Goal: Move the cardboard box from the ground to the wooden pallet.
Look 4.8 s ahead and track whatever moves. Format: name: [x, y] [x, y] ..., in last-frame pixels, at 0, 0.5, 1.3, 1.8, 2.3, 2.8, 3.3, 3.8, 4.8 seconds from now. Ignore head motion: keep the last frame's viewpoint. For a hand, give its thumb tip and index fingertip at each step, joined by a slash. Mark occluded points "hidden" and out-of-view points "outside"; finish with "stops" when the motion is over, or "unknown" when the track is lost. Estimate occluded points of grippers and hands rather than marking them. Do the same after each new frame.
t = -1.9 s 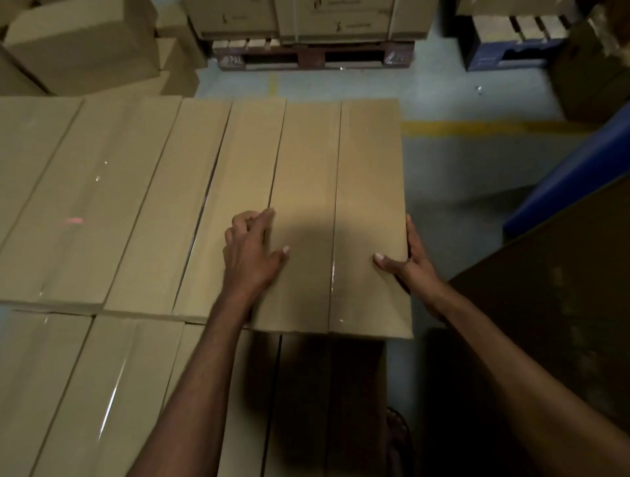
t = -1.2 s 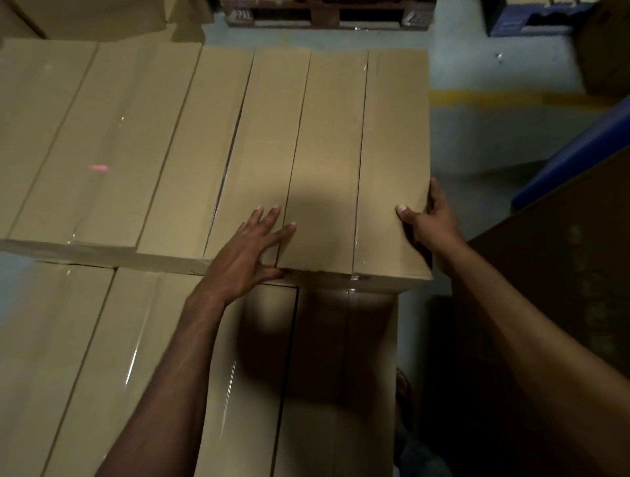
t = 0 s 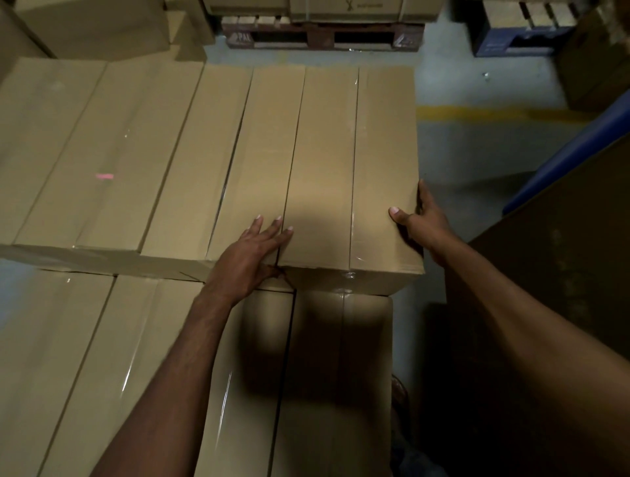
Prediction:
taped brown cardboard box: [353, 169] [354, 171] [353, 193] stops
left hand: [278, 272]/[289, 224] [280, 274]/[286, 225] outside unknown
right hand: [391, 209]/[410, 181] [387, 222]/[407, 202] unknown

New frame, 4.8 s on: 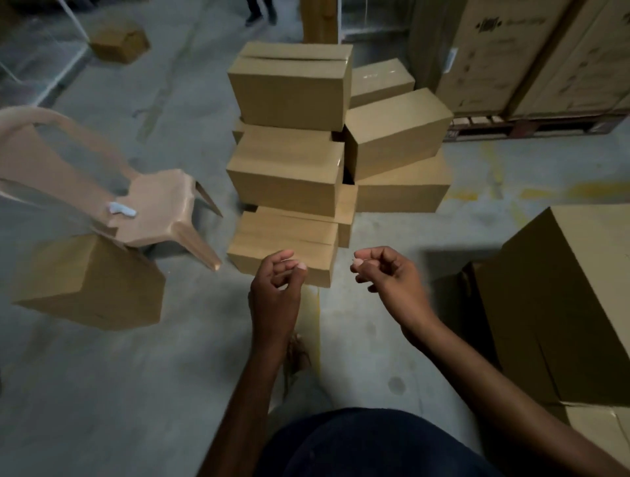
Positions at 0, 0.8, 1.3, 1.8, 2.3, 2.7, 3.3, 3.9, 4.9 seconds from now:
left hand: [300, 256]/[292, 244] [298, 91]/[294, 88] [313, 53]/[293, 73] [314, 65]/[291, 85] [282, 41]/[267, 47] [275, 19]/[267, 19] [306, 105]/[300, 71] [300, 273]/[298, 215] unknown
right hand: [357, 257]/[355, 252] [331, 71]/[332, 71] [325, 42]/[329, 36] [322, 48]/[329, 39] [321, 28]/[330, 32] [328, 13]/[344, 13] [369, 129]/[408, 115] [391, 350]/[476, 299] unknown

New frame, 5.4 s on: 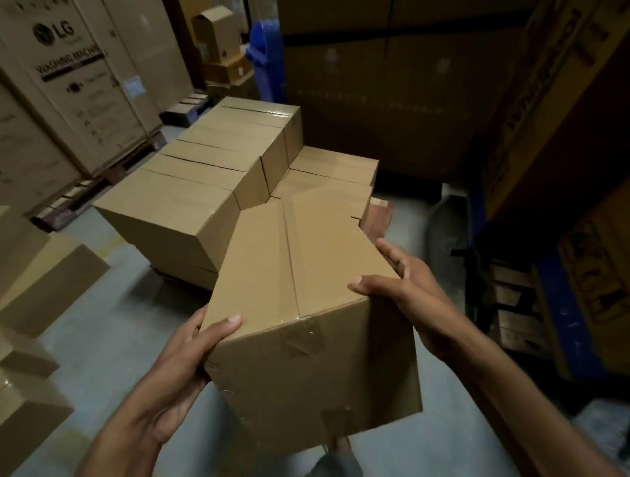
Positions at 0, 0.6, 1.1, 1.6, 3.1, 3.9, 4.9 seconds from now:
left hand: [251, 312]/[246, 290] [279, 207]/[261, 222] [319, 225]/[293, 235] [319, 243]/[289, 246] [319, 262]/[292, 263] stops
right hand: [352, 277]/[365, 236] [342, 191]/[344, 184] [344, 191]/[326, 186] [345, 215]/[325, 205] [340, 228]/[321, 216] stops

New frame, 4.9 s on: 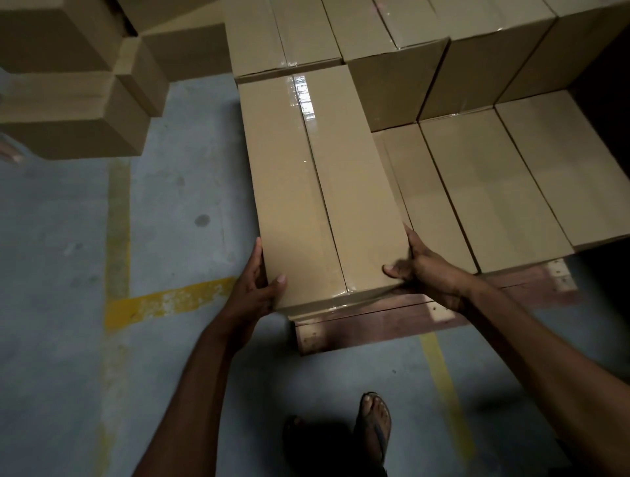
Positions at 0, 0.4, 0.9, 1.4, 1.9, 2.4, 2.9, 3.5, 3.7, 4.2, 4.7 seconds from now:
left hand: [285, 280]/[260, 241] [285, 280]/[259, 241] [247, 138]/[235, 115] [238, 53]/[222, 54] [235, 68]/[226, 65] [236, 66]/[226, 62] [241, 72]/[231, 67] [242, 72]/[235, 73] [242, 73]/[234, 74] [244, 75]/[236, 74] [251, 95]/[242, 96]
right hand: [386, 275]/[386, 227] [383, 264]/[400, 224] [329, 118]/[339, 98] [330, 46]/[333, 42] [332, 33]/[329, 38] [338, 32]/[332, 38] [342, 28]/[347, 31] [344, 64]/[348, 76] [342, 64]/[342, 77] [344, 65]/[344, 78] [340, 88]/[362, 97]

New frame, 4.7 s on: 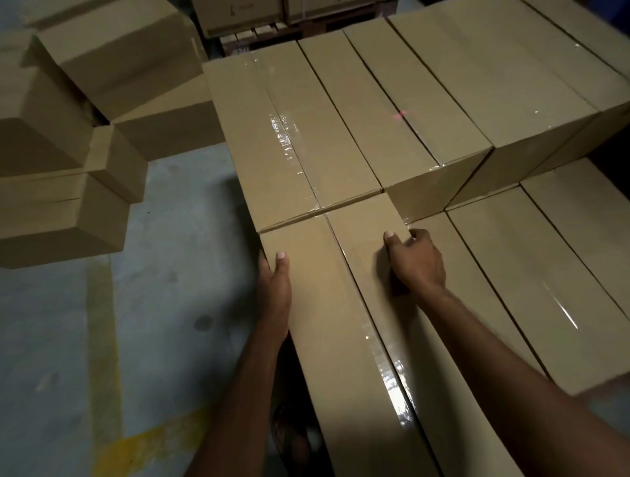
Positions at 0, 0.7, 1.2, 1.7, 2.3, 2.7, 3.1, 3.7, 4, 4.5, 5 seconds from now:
left hand: [280, 253]/[265, 245] [279, 253]/[260, 248] [322, 391]/[295, 362] outside unknown
right hand: [389, 230]/[410, 229] [384, 230]/[401, 232] [443, 350]/[464, 308] outside unknown

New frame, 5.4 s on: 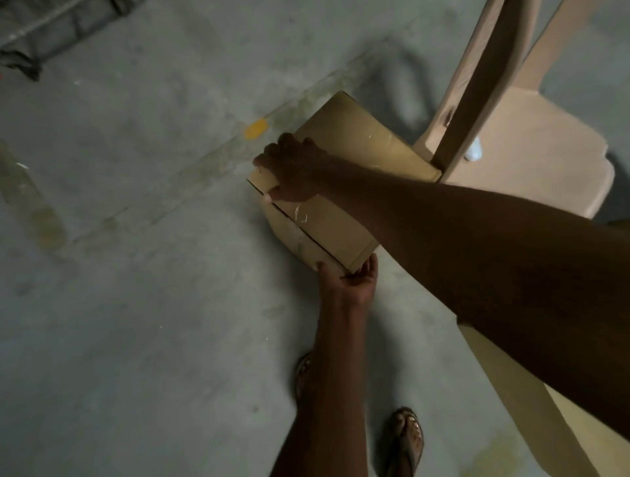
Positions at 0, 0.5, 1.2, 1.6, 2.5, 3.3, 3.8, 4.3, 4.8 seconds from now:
left hand: [328, 253]/[355, 249] [240, 430]/[236, 391] unknown
right hand: [268, 197]/[261, 160] [256, 259]/[310, 185] unknown

